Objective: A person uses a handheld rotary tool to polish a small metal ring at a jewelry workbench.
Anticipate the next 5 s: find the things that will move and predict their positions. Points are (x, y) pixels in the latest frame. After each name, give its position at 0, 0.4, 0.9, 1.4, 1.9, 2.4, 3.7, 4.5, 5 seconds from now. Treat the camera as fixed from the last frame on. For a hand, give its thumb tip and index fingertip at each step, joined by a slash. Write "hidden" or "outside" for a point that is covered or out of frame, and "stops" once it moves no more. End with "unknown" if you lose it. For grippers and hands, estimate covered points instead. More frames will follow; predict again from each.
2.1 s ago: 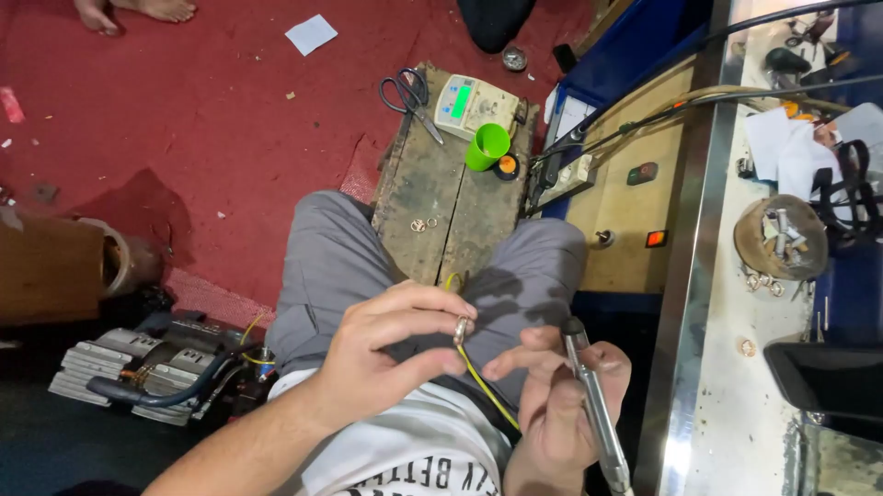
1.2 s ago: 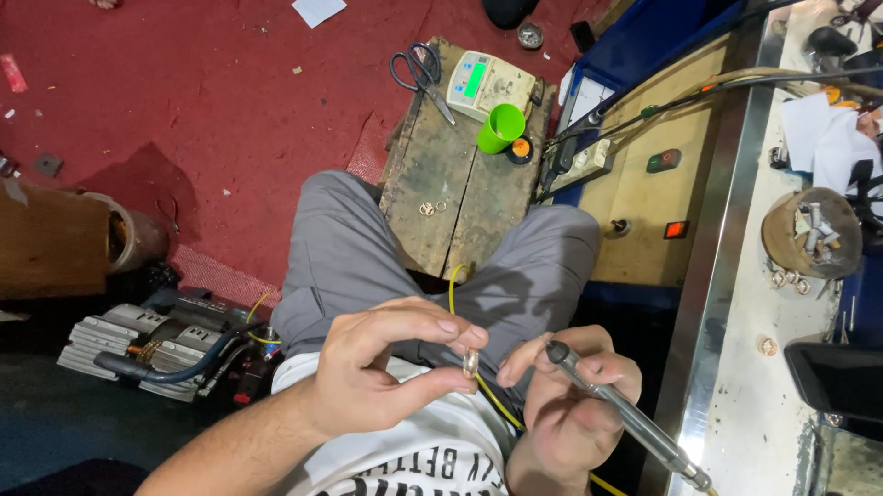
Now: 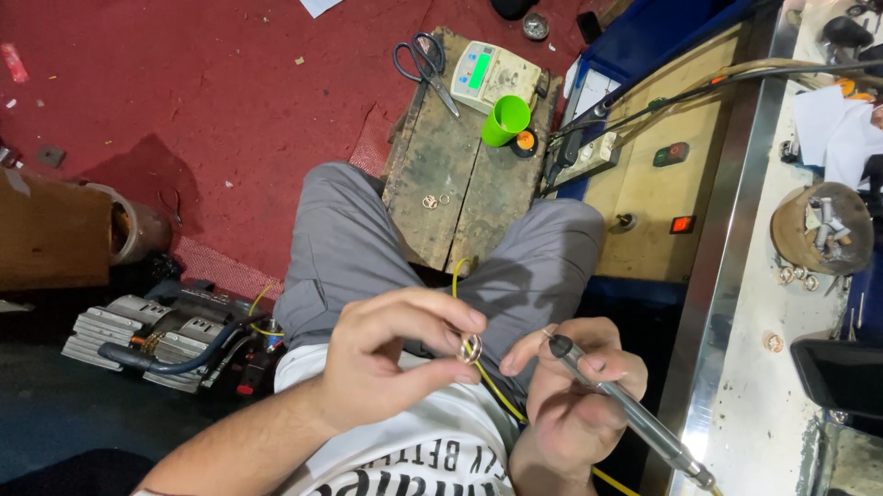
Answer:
metal rotary tool handpiece: (631, 409) (624, 439) (619, 430) (590, 428) (571, 421) stops
left hand: (480, 377)/(452, 349) (484, 372)/(478, 346) (484, 364)/(488, 357) (480, 374)/(474, 343) stops
right hand: (612, 401)/(586, 365) (625, 440)/(573, 401) (622, 439)/(573, 399) (591, 432)/(546, 408) (570, 424)/(535, 396) (564, 412)/(531, 398) (563, 400)/(529, 395) stops

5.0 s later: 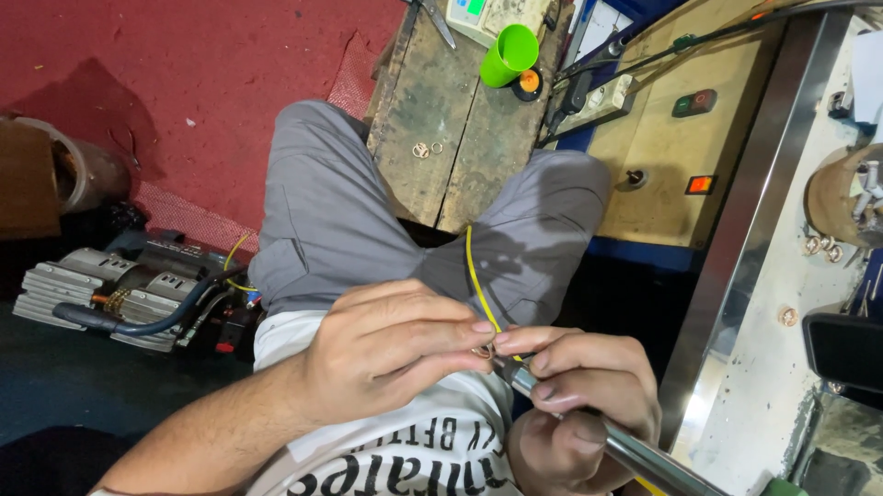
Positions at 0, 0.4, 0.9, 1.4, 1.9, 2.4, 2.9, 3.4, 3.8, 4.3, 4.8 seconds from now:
left hand: (489, 369)/(484, 333) (491, 370)/(486, 334) (489, 369)/(484, 334) (486, 364)/(481, 332) (489, 365)/(485, 337) (487, 367)/(486, 340) (488, 364)/(486, 340) (483, 356)/(485, 338) stops
right hand: (602, 423)/(546, 393) (604, 420)/(550, 395) (595, 420)/(542, 391) (596, 423)/(543, 392) (592, 410)/(545, 390) (595, 412)/(546, 400) (589, 416)/(539, 393) (593, 406)/(542, 389) (586, 408)/(540, 389) (585, 406)/(540, 382) (591, 402)/(545, 379)

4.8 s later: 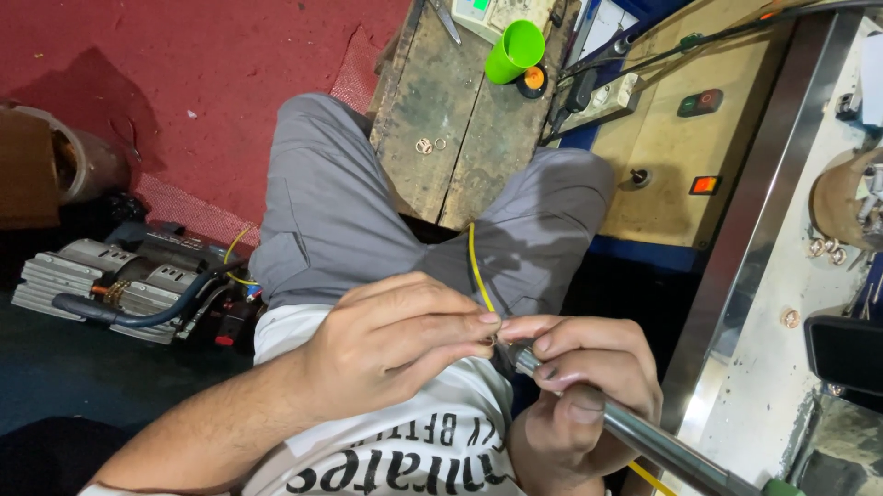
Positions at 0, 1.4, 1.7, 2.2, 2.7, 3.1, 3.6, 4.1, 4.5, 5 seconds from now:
right hand: (596, 400)/(548, 376) (609, 403)/(551, 388) (608, 406)/(552, 391) (608, 416)/(551, 393) (609, 417)/(553, 391) (600, 414)/(546, 389) (591, 405)/(545, 381) (592, 403)/(546, 375) (582, 402)/(539, 379) (588, 408)/(543, 378)

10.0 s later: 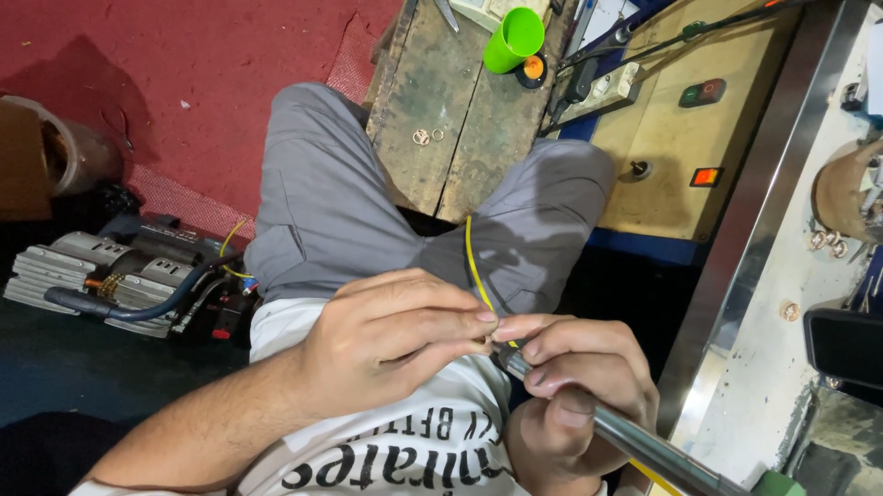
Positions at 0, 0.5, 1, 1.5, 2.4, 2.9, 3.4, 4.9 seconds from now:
small gold ring: (487, 340) (485, 342) (481, 327) (477, 315) stops
metal rotary tool handpiece: (613, 423) (617, 426) (662, 418) (620, 406) (638, 421) (627, 418) stops
left hand: (484, 348)/(488, 326) (483, 350)/(485, 329) (487, 348)/(492, 311) (487, 335)/(488, 302) (497, 342)/(497, 294) (497, 345)/(493, 298) (498, 346)/(493, 298) (493, 343)/(482, 305)
right hand: (583, 405)/(539, 379) (592, 407)/(546, 380) (683, 430)/(615, 383) (602, 397)/(593, 356) (610, 404)/(564, 369) (598, 403)/(562, 366) (592, 407)/(549, 375) (580, 389)/(547, 363)

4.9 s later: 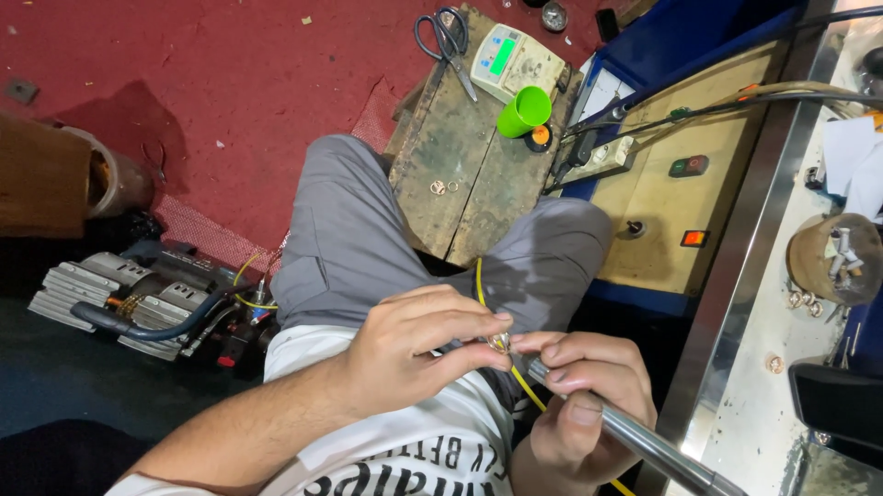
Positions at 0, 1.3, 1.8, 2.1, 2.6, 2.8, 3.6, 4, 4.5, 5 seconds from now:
metal rotary tool handpiece: (624, 427) (620, 428) (623, 427) (624, 429) (630, 436) (627, 444) (629, 450) stops
left hand: (508, 365)/(500, 329) (506, 359)/(499, 323) (507, 361)/(500, 325) (505, 362)/(501, 327) (512, 370)/(507, 331) (512, 372)/(506, 331) (511, 377)/(508, 337) stops
right hand: (587, 396)/(556, 381) (581, 402)/(552, 379) (586, 398)/(556, 376) (588, 400)/(556, 380) (601, 413)/(567, 384) (595, 418)/(559, 393) (598, 427)/(561, 403) (595, 430)/(557, 401) (601, 426)/(562, 401) (602, 437)/(561, 406)

